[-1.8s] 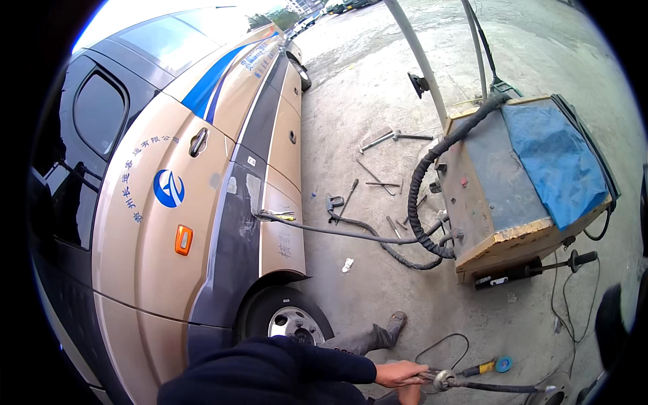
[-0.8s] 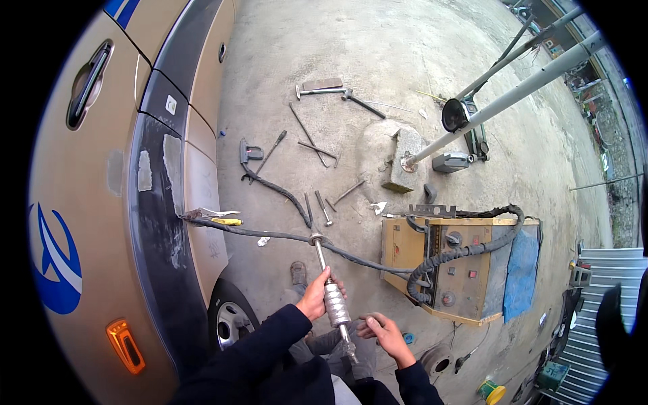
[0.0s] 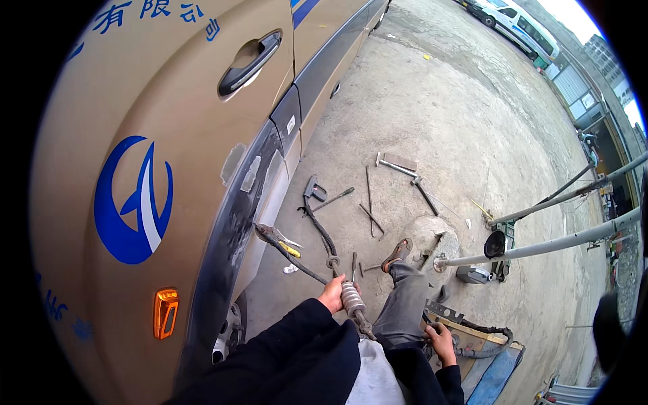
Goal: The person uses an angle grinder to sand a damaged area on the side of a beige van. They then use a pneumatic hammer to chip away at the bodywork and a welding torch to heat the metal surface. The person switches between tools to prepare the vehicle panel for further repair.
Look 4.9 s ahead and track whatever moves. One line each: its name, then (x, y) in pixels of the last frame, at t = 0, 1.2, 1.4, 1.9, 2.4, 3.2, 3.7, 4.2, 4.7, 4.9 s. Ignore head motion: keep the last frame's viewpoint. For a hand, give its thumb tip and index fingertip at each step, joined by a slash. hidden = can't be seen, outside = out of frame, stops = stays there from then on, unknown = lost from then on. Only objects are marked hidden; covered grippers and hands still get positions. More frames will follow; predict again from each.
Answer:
steel slide hammer dent puller: (347, 291) (379, 223) (372, 233) (382, 226) (380, 227) (395, 240) (398, 228) (389, 243) (553, 254) (503, 260)
gray spot welding gun with cable: (313, 188) (313, 188) (313, 188) (313, 188) (313, 188) (318, 183) (357, 144) (402, 64) (443, 25) (456, 124)
left hand: (343, 272)/(354, 282) (377, 207)/(383, 214) (368, 220)/(375, 224) (371, 224)/(378, 222) (386, 223)/(393, 220) (404, 237)/(409, 232) (406, 224)/(413, 224) (419, 225)/(424, 224) (578, 273)/(558, 260) (525, 292)/(510, 273)
right hand: (429, 327)/(428, 327) (464, 187)/(463, 190) (457, 182)/(457, 183) (379, 131)/(380, 132) (325, 190)/(323, 182) (319, 188)/(321, 178) (368, 149)/(362, 140) (400, 86)/(394, 70) (452, 47)/(431, 34) (472, 133)/(463, 133)

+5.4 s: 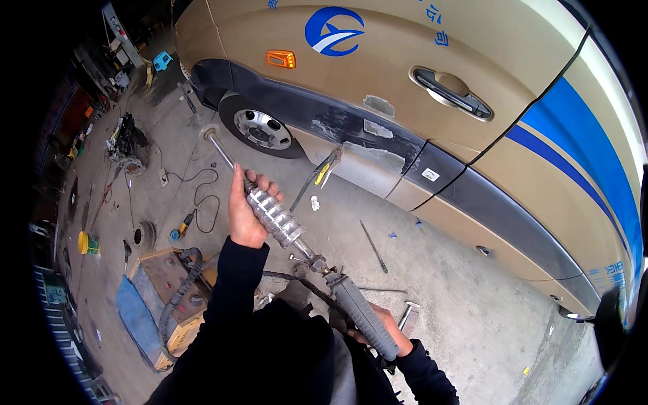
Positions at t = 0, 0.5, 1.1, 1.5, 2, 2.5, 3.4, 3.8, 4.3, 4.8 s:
steel slide hammer dent puller: (256, 196) (241, 141) (219, 40) outside (303, 212) (344, 217) (325, 195) stops
gray spot welding gun with cable: (362, 316) (310, 299) (324, 279) (349, 296) (367, 357) (310, 344) (268, 312) stops
left hand: (233, 166)/(249, 181) (201, 102)/(259, 94) unknown
right hand: (353, 331)/(348, 311) (318, 297)/(314, 281) (333, 277)/(329, 267) (358, 295)/(356, 287) (373, 364)/(372, 354) (303, 360)/(313, 352) (264, 326)/(271, 317) (261, 324)/(272, 320) (266, 325)/(277, 321) (266, 326)/(277, 321)

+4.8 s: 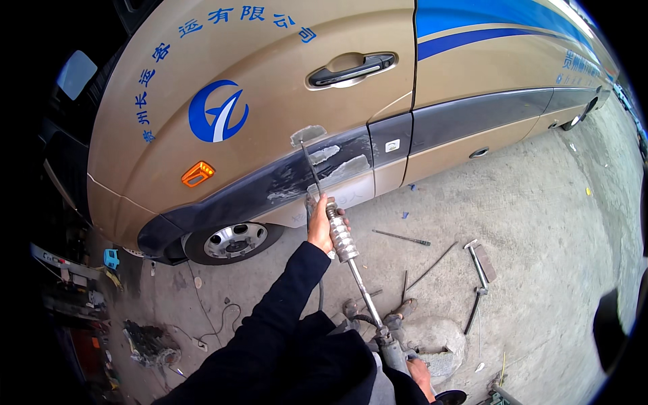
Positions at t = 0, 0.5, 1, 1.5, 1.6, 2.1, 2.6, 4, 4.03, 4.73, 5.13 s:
left hand: (323, 195)/(335, 202) (368, 267)/(370, 273) (368, 278)/(368, 279) (322, 197)/(338, 206) (319, 198)/(335, 206) (326, 201)/(338, 210) (331, 198)/(339, 208) (328, 197)/(336, 208) (329, 196)/(337, 207) (362, 250)/(366, 251) (350, 249)/(360, 253)
right hand: (401, 374)/(404, 362) (399, 373)/(399, 364) (389, 366)/(391, 361) (397, 365)/(399, 361) (397, 365)/(399, 361) (398, 366)/(400, 362) (396, 366)/(399, 364) (395, 367)/(396, 362) (395, 367)/(396, 362) (394, 374)/(394, 369) (391, 368)/(395, 364)

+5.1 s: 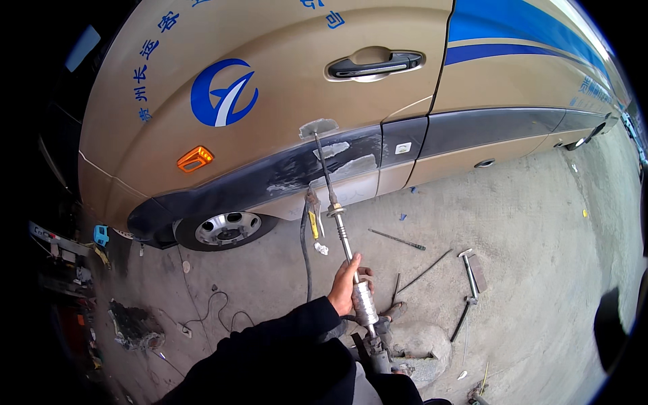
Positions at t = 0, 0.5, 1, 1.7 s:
left hand: (355, 254)/(363, 258) (324, 200)/(339, 207) (338, 200)/(352, 210) (340, 195)/(354, 207)

